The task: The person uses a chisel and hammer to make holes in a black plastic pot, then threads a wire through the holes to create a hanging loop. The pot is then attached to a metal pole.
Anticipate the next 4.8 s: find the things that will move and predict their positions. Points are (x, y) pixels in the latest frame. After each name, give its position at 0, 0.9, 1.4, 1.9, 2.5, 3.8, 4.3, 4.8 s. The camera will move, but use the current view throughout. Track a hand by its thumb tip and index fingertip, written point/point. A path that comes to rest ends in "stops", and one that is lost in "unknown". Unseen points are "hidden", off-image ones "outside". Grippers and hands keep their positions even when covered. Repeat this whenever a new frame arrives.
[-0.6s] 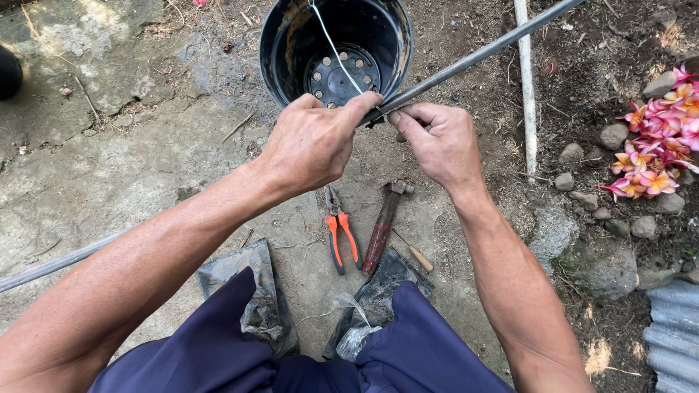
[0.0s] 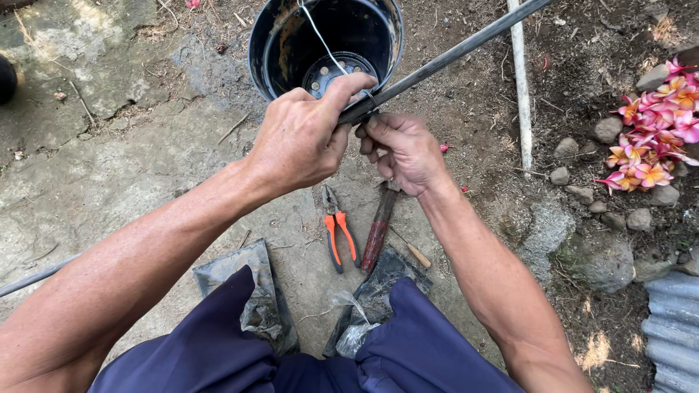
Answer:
black plastic pot with wire handle: (325, 46) (329, 44) (330, 44) (324, 33) (334, 67) outside hidden hidden
long gray pole: (366, 106) (390, 94) (390, 97) (381, 92) (306, 149) (330, 52) (370, 22) outside
left hand: (340, 123)/(367, 79) (346, 133)/(373, 85) (346, 133)/(365, 91) (343, 131)/(361, 84) (328, 150)/(305, 109) (330, 78)/(309, 96) (298, 103)/(246, 21) (301, 209)/(283, 175)
right hand: (369, 117)/(361, 128) (356, 123)/(341, 141) (368, 124)/(362, 143) (380, 112)/(355, 131) (398, 80)/(382, 85) (220, 188)/(223, 156) (343, 33)/(324, 56) outside

